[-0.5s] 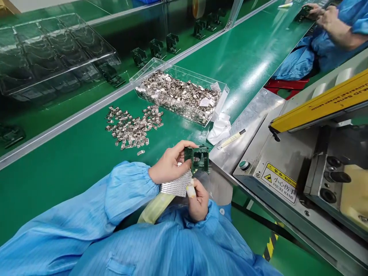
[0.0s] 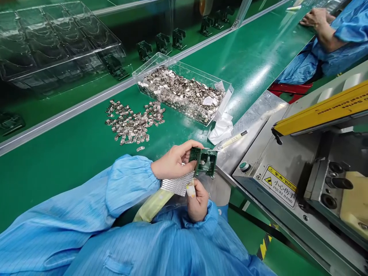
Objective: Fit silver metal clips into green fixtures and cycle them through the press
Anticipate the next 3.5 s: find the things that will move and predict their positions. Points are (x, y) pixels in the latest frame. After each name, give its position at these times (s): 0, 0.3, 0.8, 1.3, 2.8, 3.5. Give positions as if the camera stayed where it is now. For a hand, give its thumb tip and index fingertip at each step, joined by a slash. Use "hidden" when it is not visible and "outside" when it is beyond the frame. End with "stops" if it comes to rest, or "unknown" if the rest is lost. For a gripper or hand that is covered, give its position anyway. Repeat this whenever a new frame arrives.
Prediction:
green plastic fixture: (204, 161) (202, 157) (193, 150) (193, 161) outside outside
green plastic fixture: outside outside outside outside outside (243, 179)
left hand: (196, 163)/(204, 152) (196, 162)/(201, 149) (194, 160)/(191, 143) (187, 165)/(191, 151) outside (259, 194)/(257, 165)
right hand: (190, 185)/(183, 188) (186, 187)/(186, 197) (201, 194)/(196, 200) (202, 172)/(199, 170) unknown

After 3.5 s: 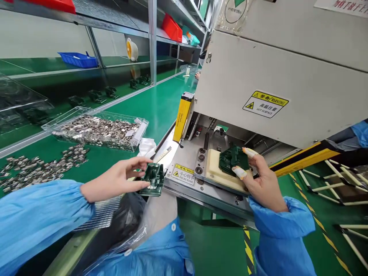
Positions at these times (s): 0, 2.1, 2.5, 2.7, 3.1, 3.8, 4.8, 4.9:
green plastic fixture: (152, 178) outside outside stops
left hand: (151, 182)/(155, 164) outside outside outside outside outside outside outside

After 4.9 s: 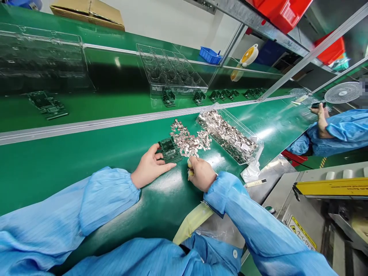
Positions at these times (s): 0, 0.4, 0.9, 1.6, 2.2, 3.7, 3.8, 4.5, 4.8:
green plastic fixture: (170, 150) (171, 152) (198, 168) (202, 170) (212, 185) (215, 189) (214, 189) (212, 197) (229, 217)
left hand: (176, 164)/(168, 147) (176, 166)/(167, 149) (205, 182)/(193, 166) (207, 183)/(196, 168) (209, 194)/(208, 176) (210, 193)/(211, 181) (209, 193)/(210, 181) (211, 198)/(209, 186) (219, 215)/(222, 201)
right hand: (193, 172)/(189, 167) (201, 178)/(198, 174) (206, 191)/(201, 191) (206, 190)/(207, 190) (211, 195)/(210, 189) (210, 195)/(211, 192) (209, 195)/(210, 189) (208, 198)/(216, 199) (233, 216)/(236, 210)

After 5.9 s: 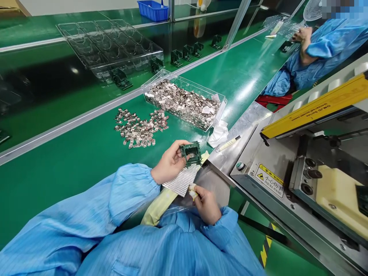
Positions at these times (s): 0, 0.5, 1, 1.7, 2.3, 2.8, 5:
green plastic fixture: (363, 199) (363, 199) (363, 199) (363, 199) (363, 199) outside (68, 87)
green plastic fixture: (191, 153) (177, 163) (180, 166) (182, 170) outside outside hidden
left hand: (192, 157)/(190, 146) (177, 166)/(177, 155) (176, 170)/(177, 156) (177, 175)/(180, 161) (322, 232)/(340, 201) outside (82, 90)/(63, 78)
right hand: (194, 194)/(191, 198) (206, 191)/(200, 189) (183, 172)/(180, 168) (178, 172)/(187, 160) outside outside (211, 170)/(210, 158)

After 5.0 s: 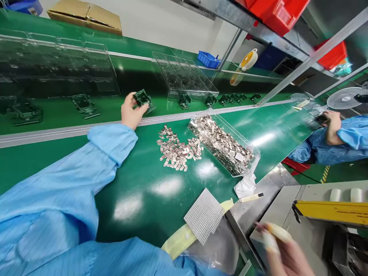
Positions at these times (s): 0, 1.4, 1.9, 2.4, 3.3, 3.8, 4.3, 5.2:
green plastic fixture: (143, 100) (161, 104) stops
green plastic fixture: (85, 105) (129, 120) (211, 217) (211, 215) (207, 222) (226, 253) (251, 226) (234, 215)
left hand: (151, 106)/(143, 93) (141, 133)/(127, 122) (198, 222)/(197, 196) (197, 223)/(201, 200) (193, 217)/(195, 203) (203, 234)/(204, 215) (221, 209)/(229, 198) (217, 209)/(215, 192)
right hand: (244, 229)/(243, 214) (206, 189)/(204, 187) (206, 220)/(211, 210) (201, 216)/(209, 207) (193, 218)/(205, 214) (219, 242)/(219, 236) (213, 228)/(206, 237) (222, 248)/(221, 247)

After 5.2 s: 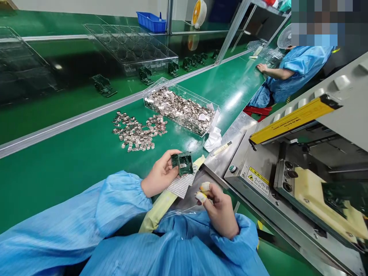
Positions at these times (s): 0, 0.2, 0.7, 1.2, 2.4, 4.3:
green plastic fixture: (337, 197) (337, 197) (337, 197) (337, 197) outside (58, 106)
green plastic fixture: (182, 163) (184, 167) (186, 169) (186, 172) (365, 212) hidden
left hand: (184, 167)/(182, 155) (182, 170)/(183, 158) (181, 171)/(183, 159) (181, 174)/(184, 163) (349, 201)/(335, 166) (77, 107)/(52, 97)
right hand: (199, 194)/(198, 194) (201, 188)/(196, 185) (188, 176)/(185, 171) (185, 174)/(193, 162) outside (218, 167)/(215, 159)

